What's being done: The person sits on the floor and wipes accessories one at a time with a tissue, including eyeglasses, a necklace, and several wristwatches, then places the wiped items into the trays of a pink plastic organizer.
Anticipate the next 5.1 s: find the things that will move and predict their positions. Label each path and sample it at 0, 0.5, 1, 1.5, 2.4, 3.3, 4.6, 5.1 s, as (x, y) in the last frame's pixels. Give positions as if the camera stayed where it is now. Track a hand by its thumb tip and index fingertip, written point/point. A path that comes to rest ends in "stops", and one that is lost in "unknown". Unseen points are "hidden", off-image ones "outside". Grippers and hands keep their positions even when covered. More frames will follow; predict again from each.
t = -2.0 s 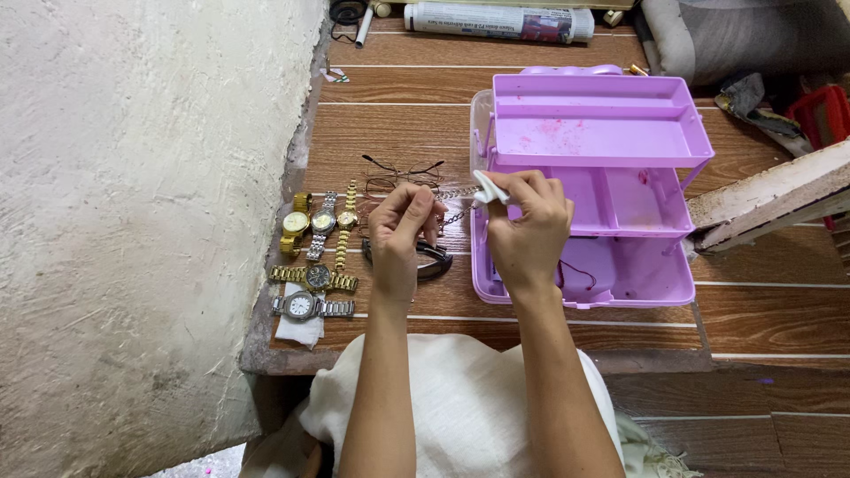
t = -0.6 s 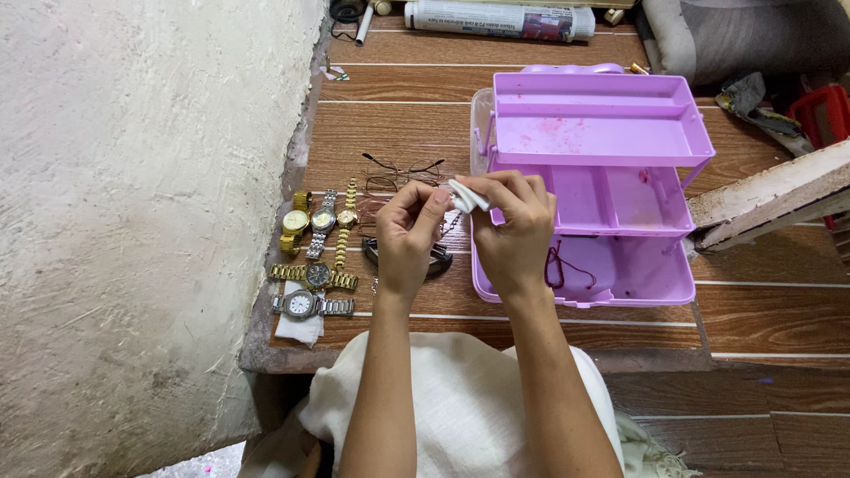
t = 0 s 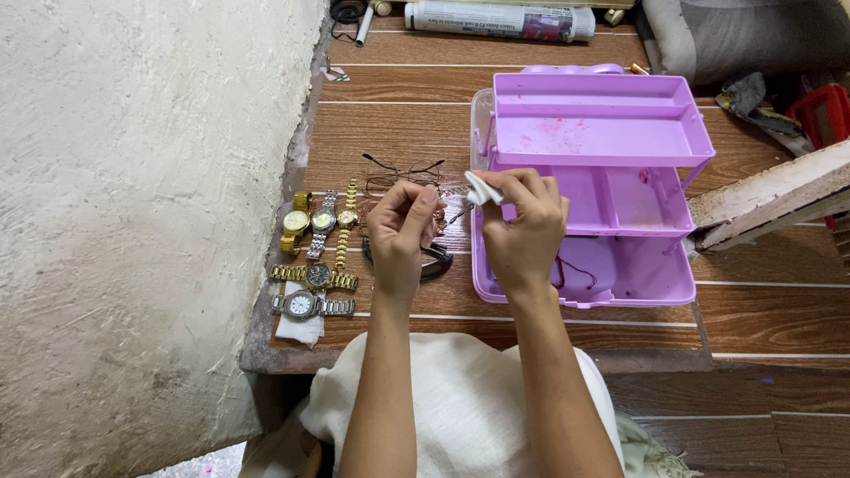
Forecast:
white tissue: (482, 190) (490, 188) (473, 196) (474, 195) (475, 186) (500, 186) (480, 205) (486, 199)
silver chain necklace: (453, 198) (454, 199) (454, 220) (456, 223) (455, 205) (435, 215) (457, 191) (458, 222)
left hand: (428, 191)/(436, 211) (427, 186)/(439, 205) (459, 198)/(459, 180) (456, 196)/(463, 200) (450, 193)/(458, 198) (427, 181)/(439, 193) (468, 209)/(464, 174) (458, 188)/(464, 173)
right hand: (481, 187)/(475, 177) (487, 188)/(483, 174) (468, 193)/(466, 178) (474, 192)/(469, 176) (472, 191)/(472, 177) (493, 177)/(497, 165) (481, 190)/(465, 192) (467, 193)/(455, 204)

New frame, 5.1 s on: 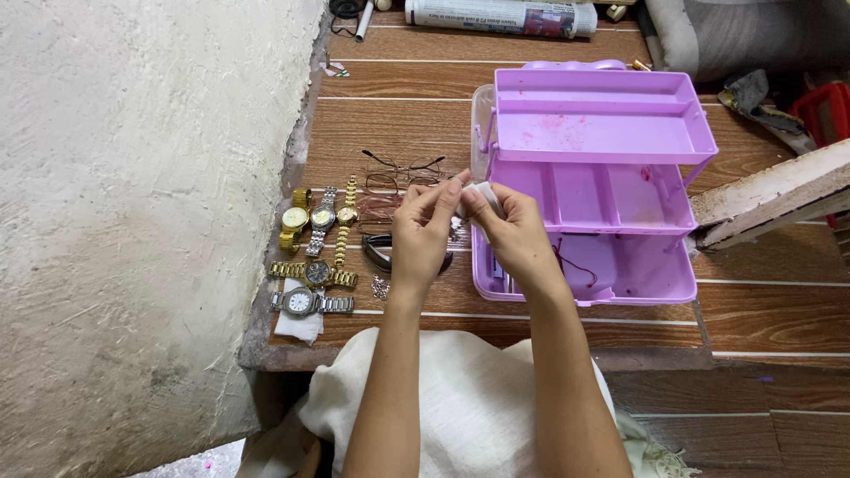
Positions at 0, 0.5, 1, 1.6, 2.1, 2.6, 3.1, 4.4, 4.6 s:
white tissue: (486, 197) (472, 203) (466, 212) (486, 206) (489, 216) (495, 213) (506, 210) (475, 196) (463, 195)
silver chain necklace: (458, 219) (449, 207) (439, 207) (445, 206) (459, 236) (465, 238) (457, 230) (454, 231) (449, 224)
left hand: (458, 185)/(465, 170) (443, 181)/(452, 175) (421, 176)/(431, 170) (425, 182)/(428, 197) (461, 192)/(479, 189) (462, 198)/(461, 222) (458, 194)/(467, 204) (459, 192)/(462, 188) (451, 190)/(452, 186)
right hand: (467, 190)/(455, 201) (458, 205)/(444, 208) (451, 215)/(444, 232) (472, 202)/(456, 208) (466, 210)/(456, 222) (477, 206)/(465, 217) (505, 181)/(483, 189) (482, 198)/(463, 180) (488, 194)/(460, 173)

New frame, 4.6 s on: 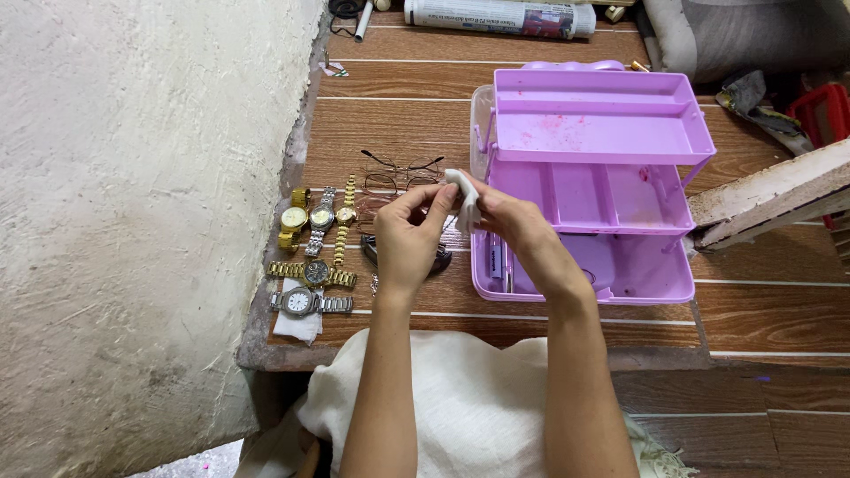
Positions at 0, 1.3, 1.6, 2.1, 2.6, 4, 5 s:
white tissue: (464, 195) (466, 195) (481, 185) (474, 186) (468, 188) (525, 182) (527, 212)
silver chain necklace: (449, 224) (442, 186) (453, 193) (464, 225) (456, 223) (446, 207) (472, 202)
left hand: (451, 190)/(453, 186) (416, 177)/(429, 191) (409, 178)/(420, 190) (456, 192)/(473, 207) (448, 185)/(462, 188) (440, 181)/(457, 188) (468, 193)/(479, 196)
right hand: (488, 195)/(460, 173) (470, 199)/(464, 187) (488, 188)/(484, 173) (478, 197)/(476, 173) (471, 201)/(465, 186) (532, 177)/(529, 172) (532, 195)/(556, 173)

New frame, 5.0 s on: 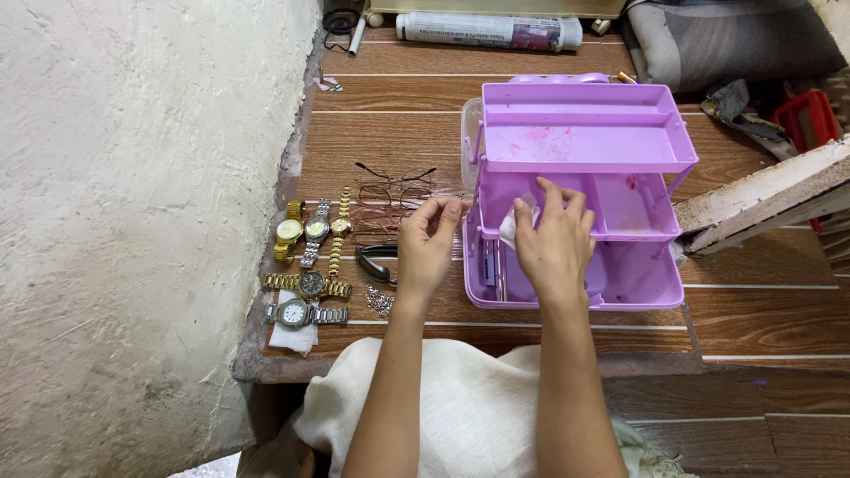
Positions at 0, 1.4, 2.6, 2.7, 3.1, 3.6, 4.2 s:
silver chain necklace: (461, 212) (438, 196) (383, 297) (382, 302) (385, 317) (377, 314) (377, 314)
left hand: (457, 203)/(468, 206) (429, 195)/(440, 186) (370, 288)/(348, 280) (370, 295)/(357, 288) (376, 320)/(367, 314) (378, 290)/(367, 283) (452, 234)/(443, 225)
right hand: (520, 204)/(542, 182) (443, 212)/(430, 224) (404, 293)/(404, 290) (405, 301)/(402, 296) (405, 325)/(410, 319) (409, 285)/(418, 277) (509, 200)/(554, 190)

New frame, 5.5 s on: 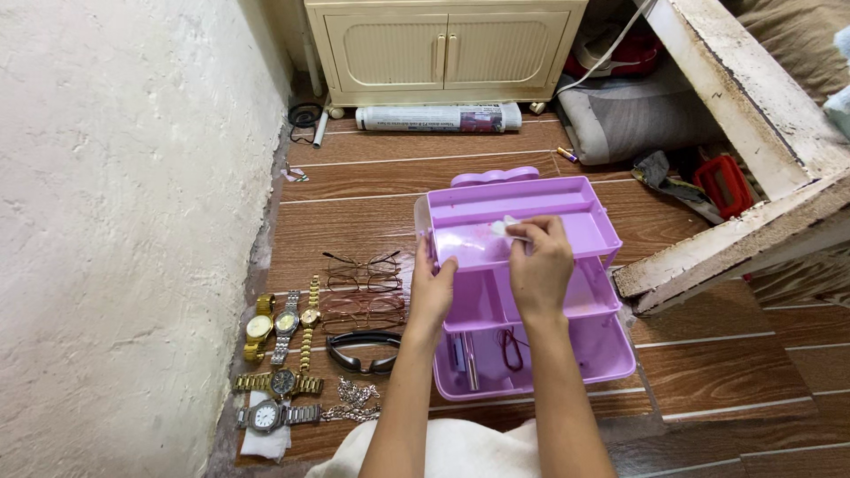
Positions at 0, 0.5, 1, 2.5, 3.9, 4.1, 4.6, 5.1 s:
white tissue: (503, 228) (503, 231) (456, 234) (508, 262) hidden hidden (541, 262) (493, 235)
left hand: (453, 258)/(426, 231) (454, 269)/(434, 236) (452, 268)/(432, 237) (429, 253)/(428, 241) (427, 256)/(426, 243) (429, 253)/(428, 240) stops
right hand: (517, 238)/(510, 232) (501, 247)/(506, 237) (466, 248)/(463, 238) (510, 261)/(520, 267) (461, 273)/(466, 276) (484, 269)/(490, 273) (546, 265)/(547, 268) (499, 237)/(499, 229)

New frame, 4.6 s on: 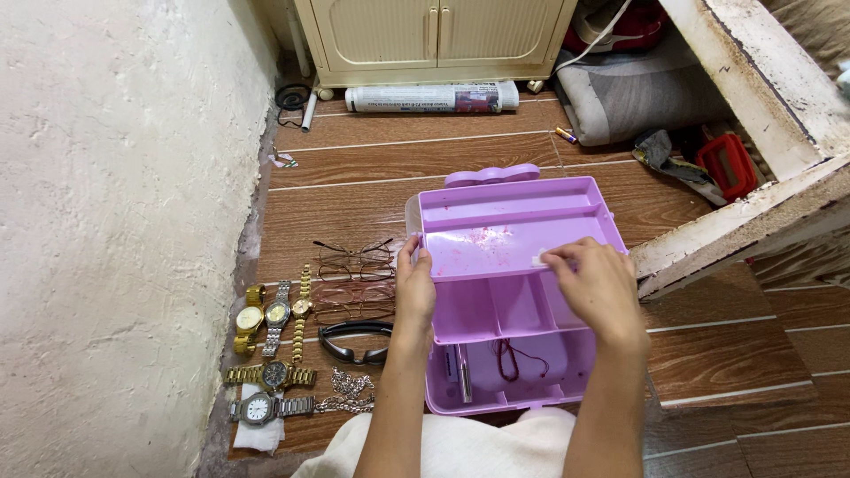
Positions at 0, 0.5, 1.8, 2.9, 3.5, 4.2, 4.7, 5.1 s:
white tissue: (541, 260) (490, 232) (467, 233) (452, 235) (475, 232) (542, 227) (564, 222) (527, 224)
left hand: (419, 249)/(419, 234) (425, 248)/(423, 233) (436, 247)/(415, 206) (441, 247)/(415, 204) (435, 251)/(415, 205) (433, 252)/(413, 207) stops
right hand: (545, 262)/(547, 264) (495, 233)/(496, 224) (466, 238)/(464, 230) (460, 247)/(451, 235) (490, 244)/(475, 231) (546, 242)/(541, 227) (565, 239)/(563, 224) (527, 239)/(529, 229)

